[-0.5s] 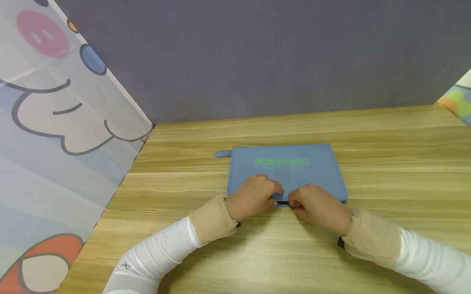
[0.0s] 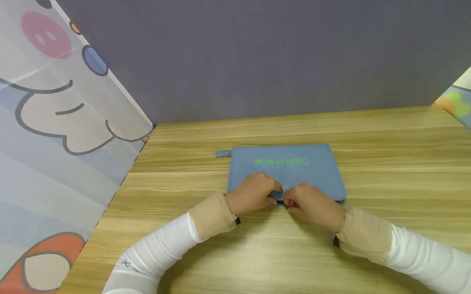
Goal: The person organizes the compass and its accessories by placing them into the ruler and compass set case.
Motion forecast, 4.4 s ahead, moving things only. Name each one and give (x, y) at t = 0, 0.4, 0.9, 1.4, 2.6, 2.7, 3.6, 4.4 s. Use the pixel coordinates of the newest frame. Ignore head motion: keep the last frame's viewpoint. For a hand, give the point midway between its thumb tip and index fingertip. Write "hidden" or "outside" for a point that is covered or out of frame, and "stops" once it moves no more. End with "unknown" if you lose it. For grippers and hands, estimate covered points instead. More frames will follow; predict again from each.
blue zippered compass set case: (285, 173) (285, 173) (284, 173) (285, 174) (280, 161) (281, 162) (288, 160) (289, 160)
left hand: (279, 203) (276, 203) (277, 199) (252, 155) (244, 167) (246, 173) (271, 199) (275, 199)
right hand: (292, 213) (287, 214) (285, 214) (288, 214) (311, 181) (315, 178) (326, 161) (331, 164)

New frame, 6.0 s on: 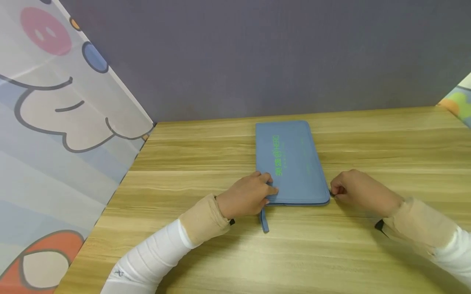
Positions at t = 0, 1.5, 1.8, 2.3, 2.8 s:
right hand: (344, 201) (332, 215) (314, 217) (286, 216) (270, 214)

